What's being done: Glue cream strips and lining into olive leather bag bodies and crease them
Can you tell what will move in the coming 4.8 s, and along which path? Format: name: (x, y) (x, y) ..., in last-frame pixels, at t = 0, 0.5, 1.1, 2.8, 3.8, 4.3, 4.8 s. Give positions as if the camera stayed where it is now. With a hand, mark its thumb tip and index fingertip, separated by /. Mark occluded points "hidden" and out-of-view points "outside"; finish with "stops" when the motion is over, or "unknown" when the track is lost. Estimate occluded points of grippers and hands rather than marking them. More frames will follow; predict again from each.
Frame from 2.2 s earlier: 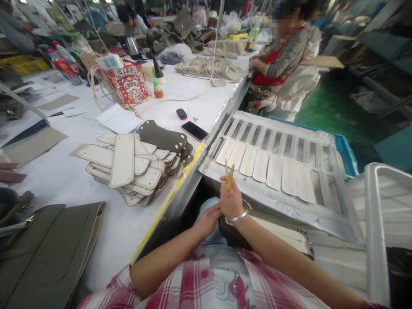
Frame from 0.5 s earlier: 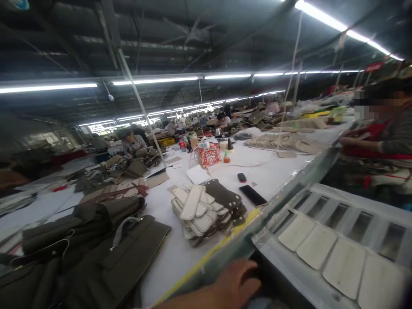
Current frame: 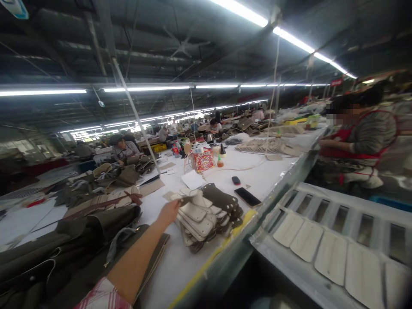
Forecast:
olive base panel with cream lining: (182, 197) outside outside outside outside outside outside
left hand: (177, 204)/(179, 204) outside outside (282, 306)/outside outside outside outside

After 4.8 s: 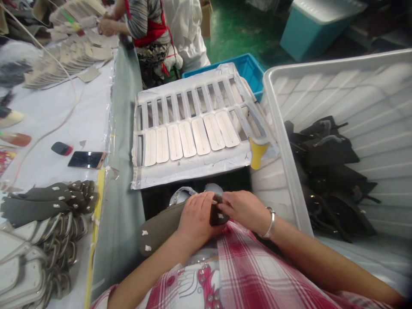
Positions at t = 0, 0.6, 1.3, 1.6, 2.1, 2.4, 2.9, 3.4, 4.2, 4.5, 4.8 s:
olive base panel with cream lining: (177, 226) (175, 224) (176, 226) (165, 232) (160, 234) (157, 234) (157, 232) (156, 230) (163, 229) (161, 232) (161, 232)
olive leather bag body: (189, 198) (189, 198) (189, 198) (187, 209) (196, 210) stops
left hand: (224, 223)/(216, 195) (225, 226)/(217, 200) (132, 239)/(126, 235) (132, 245)/(131, 250) (128, 243)/(128, 249) (126, 243)/(126, 248) (128, 255)/(131, 228) (126, 241)/(127, 250) (129, 239)/(129, 247) (131, 242)/(128, 249) (131, 242)/(127, 246)

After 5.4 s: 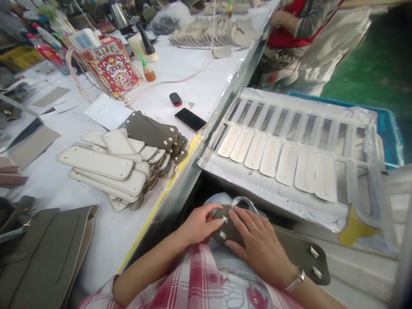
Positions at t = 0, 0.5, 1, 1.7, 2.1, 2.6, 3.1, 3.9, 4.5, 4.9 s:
olive base panel with cream lining: (270, 244) (270, 241) (278, 252) (264, 245) (268, 245) (273, 250) (274, 254) (290, 255) (269, 248) (277, 254)
olive leather bag body: (270, 240) (270, 238) (278, 250) (264, 241) (270, 242) (276, 248) (275, 251) (289, 248) (269, 245) (277, 253)
left hand: (221, 222)/(224, 210) (224, 218)/(224, 210) (225, 229)/(228, 213) (313, 302)/(319, 247) (315, 283)/(325, 252) (332, 299)/(333, 253) (327, 295)/(337, 258) (275, 249)/(264, 212) (220, 223)/(225, 208) (226, 241)/(228, 213)
right hand: (229, 239)/(229, 213) (251, 242)/(253, 213) (229, 246)/(231, 215) (336, 273)/(314, 242) (334, 269)/(314, 242) (353, 255)/(314, 244) (340, 262)/(317, 246) (307, 271)/(324, 242) (219, 251)/(224, 219) (234, 257)/(240, 218)

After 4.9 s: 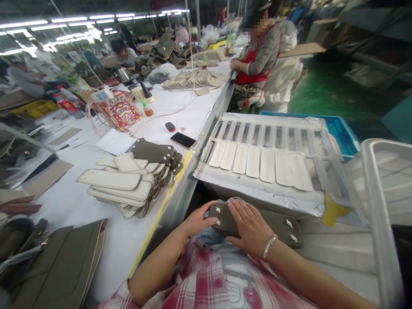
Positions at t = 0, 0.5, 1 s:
olive base panel with cream lining: (255, 224) (253, 231) (262, 228)
olive leather bag body: (255, 223) (252, 239) (261, 233)
left hand: (217, 221)/(218, 203) (247, 227)/(243, 198) (272, 258)/(260, 213)
right hand: (226, 237)/(227, 204) (259, 243)/(260, 209) (268, 213)/(270, 220)

